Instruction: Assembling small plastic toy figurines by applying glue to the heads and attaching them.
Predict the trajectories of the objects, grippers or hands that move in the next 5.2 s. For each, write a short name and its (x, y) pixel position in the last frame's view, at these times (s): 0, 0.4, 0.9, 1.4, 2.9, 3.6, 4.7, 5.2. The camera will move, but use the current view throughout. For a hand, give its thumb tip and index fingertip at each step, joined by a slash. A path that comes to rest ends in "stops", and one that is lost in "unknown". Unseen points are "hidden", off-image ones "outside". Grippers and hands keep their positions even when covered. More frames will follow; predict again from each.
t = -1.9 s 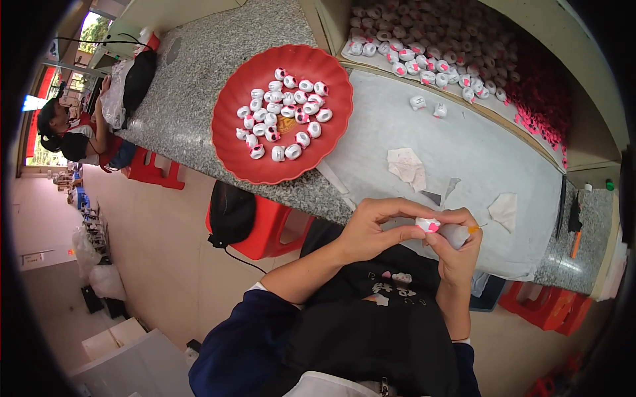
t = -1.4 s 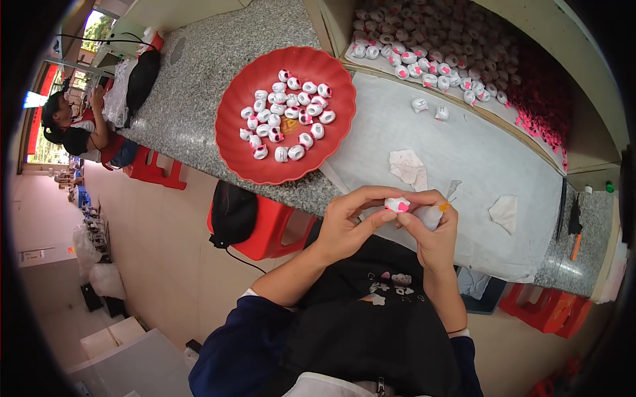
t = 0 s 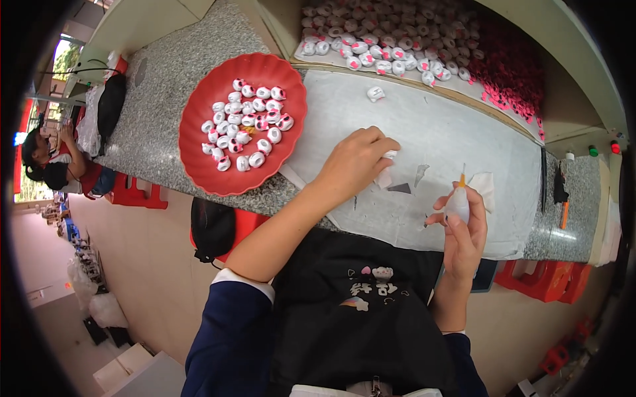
glue bottle with orange nozzle: (458, 203) (489, 226) (439, 263) (436, 262) (500, 131) (488, 202) (430, 217) (430, 221)
white toy head with pink bow: (390, 154) (379, 188) (381, 198) (382, 200) (364, 172) (388, 187) (392, 211) (396, 217)
tiny pink toy sunglasses: hidden hidden hidden hidden hidden (465, 176) (396, 218) (398, 225)
left hand: (386, 159)/(395, 147) (379, 200)/(379, 179) (378, 213)/(378, 182) (379, 215)/(377, 184) (362, 189)/(355, 158) (382, 202)/(381, 172) (384, 223)/(391, 200) (386, 227)/(396, 208)
right hand: (453, 215)/(457, 185) (485, 232)/(498, 215) (413, 278)/(458, 258) (409, 276)/(452, 259) (491, 130)/(499, 113) (463, 183)/(467, 180) (396, 222)/(406, 197) (397, 226)/(404, 205)

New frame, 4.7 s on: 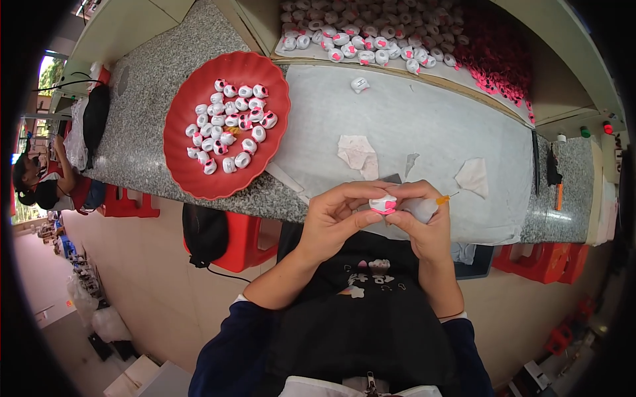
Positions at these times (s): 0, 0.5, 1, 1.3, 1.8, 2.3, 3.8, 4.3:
glue bottle with orange nozzle: (422, 207) (422, 212) (424, 213) (423, 222) (443, 196) (471, 201) (437, 250) (441, 241)
white toy head with pink bow: (383, 204) (387, 210) (389, 207) (383, 221) hidden hidden hidden hidden
white toy head with pink bow: (360, 84) (360, 84) (360, 84) (360, 84) (360, 84) (385, 156) (382, 194) (382, 188)
left hand: (375, 218)/(381, 193) (378, 221)/(386, 201) (379, 218)/(389, 195) (377, 233)/(380, 215) (345, 103)/(360, 86) (379, 164)/(386, 145) (380, 210)/(381, 176) (381, 205)/(386, 178)
right hand: (387, 215)/(396, 189) (389, 220)/(394, 198) (391, 215)/(394, 195) (389, 228)/(393, 208) (428, 208)/(445, 166) (460, 213)/(470, 191) (411, 262)/(452, 244) (416, 254)/(455, 237)

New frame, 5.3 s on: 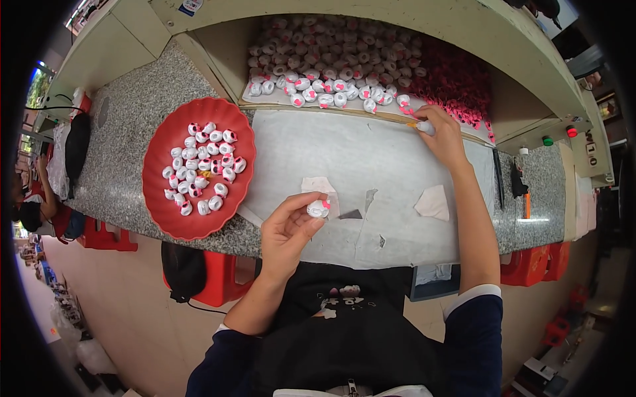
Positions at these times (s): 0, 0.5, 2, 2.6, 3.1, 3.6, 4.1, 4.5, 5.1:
glue bottle with orange nozzle: (424, 127) (408, 219) (369, 244) (408, 230) (428, 227) (407, 269) (389, 280) stops
white toy head with pink bow: (318, 208) (339, 216) (337, 243) hidden hidden hidden hidden hidden hidden
white toy head with pink bow: (403, 101) (403, 101) (403, 101) (403, 101) (393, 132) (328, 228) (330, 232) (329, 233) (335, 234)
left hand: (319, 222)/(313, 194) (339, 231)/(334, 202) (333, 252)/(336, 234) (354, 120)/(360, 100) (397, 142)/(401, 119) (331, 240)/(326, 210) (332, 244)/(330, 215) (331, 245)/(329, 216) (338, 247)/(338, 222)
right hand: (424, 129)/(420, 113) (377, 222)/(385, 218) (344, 249)/(347, 230) (378, 238)/(385, 200) (422, 240)/(428, 216) (397, 272)/(424, 263) (366, 295)/(404, 274) stops

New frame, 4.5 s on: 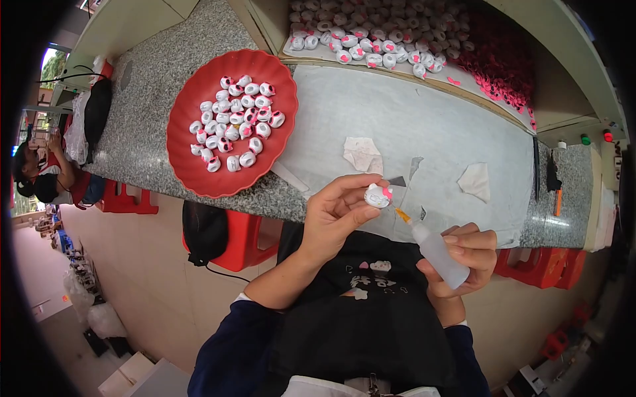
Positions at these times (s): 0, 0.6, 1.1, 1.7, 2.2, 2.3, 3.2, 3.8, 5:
glue bottle with orange nozzle: (438, 254) (435, 254) (463, 186) (474, 120) (441, 205) (435, 202) (427, 213) (406, 219) (464, 207)
white toy head with pink bow: (378, 196) (383, 198) (343, 168) (354, 165) (379, 185) (383, 188) (392, 209) (368, 218) hidden
bunch of white toy heads: hidden hidden hidden hidden (396, 56) (396, 56) (396, 56) (396, 56) (401, 70)
tiny pink toy sunglasses: (453, 80) (453, 80) (453, 80) (458, 104) (399, 207) (391, 204) hidden hidden hidden
left hand: (375, 210)/(375, 178) (381, 213)/(384, 185) (345, 185)/(340, 155) (356, 182)/(348, 148) (378, 200)/(377, 173) (379, 202)/(379, 175) (386, 221)/(393, 200) (364, 227)/(366, 209) (418, 95)/(422, 86)
right hand: (412, 267)/(454, 250) (408, 266)/(450, 250) (452, 187)/(469, 173) (461, 112)/(463, 105) (408, 204)/(415, 202) (403, 203)/(410, 200) (391, 222)/(402, 201) (375, 226)/(381, 206) (440, 203)/(443, 192)

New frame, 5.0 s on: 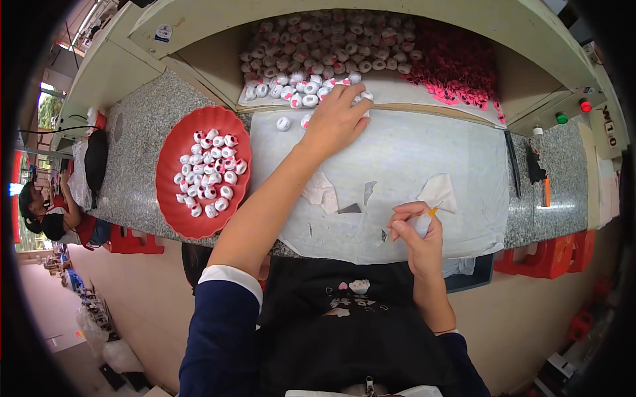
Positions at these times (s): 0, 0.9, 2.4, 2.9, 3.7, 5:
glue bottle with orange nozzle: (422, 223) (425, 220) (379, 272) (377, 274) (423, 82) (382, 223)
white toy head with pink bow: hidden (332, 170) (330, 222) (333, 224) (312, 209) (338, 224)
bunch of white toy heads: (343, 99) (312, 128) stops
left hand: (366, 119)/(368, 109) (348, 178)/(351, 156) (330, 239)/(324, 206) (332, 239)/(331, 215) (314, 223)/(305, 195) (338, 238)/(336, 216)
right hand: (396, 223)/(398, 212) (424, 232)/(430, 205) (355, 289)/(394, 269) (353, 289)/(390, 269) (421, 82)/(431, 77) (350, 231)/(357, 224)

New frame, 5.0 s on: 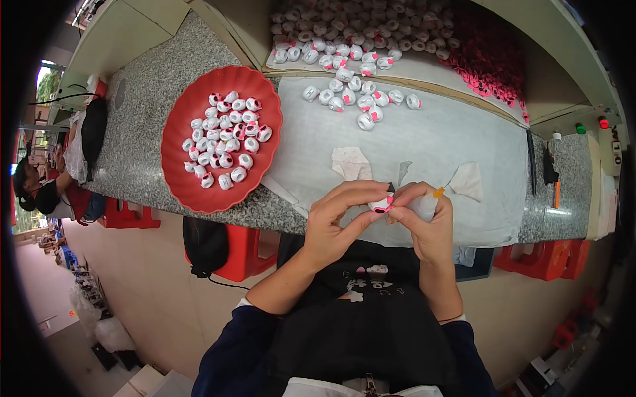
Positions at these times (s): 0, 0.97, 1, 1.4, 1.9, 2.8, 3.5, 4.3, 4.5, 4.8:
glue bottle with orange nozzle: (426, 205) (416, 212) (416, 212) (417, 217) (416, 220) (433, 196) (473, 207) (497, 204) (546, 181) (558, 149)
white toy head with pink bow: (380, 202) (384, 209) (383, 209) (386, 216) (387, 217) (218, 159) hidden hidden hidden hidden
left hand: (377, 218)/(380, 194) (375, 221)/(382, 198) (374, 221)/(381, 198) (377, 224)/(382, 205) (379, 228)/(386, 207) (222, 168)/(214, 151) (440, 58)/(447, 53) (359, 196)/(353, 170) (354, 194)/(352, 170) (368, 197)/(365, 172)
right hand: (392, 212)/(399, 205) (386, 220)/(390, 197) (386, 221)/(390, 198) (387, 225)/(391, 206) (390, 224)/(390, 204) (406, 200)/(405, 177) (462, 222)/(473, 197) (487, 212)/(507, 205) (539, 179)/(549, 171) (549, 140)/(560, 142)

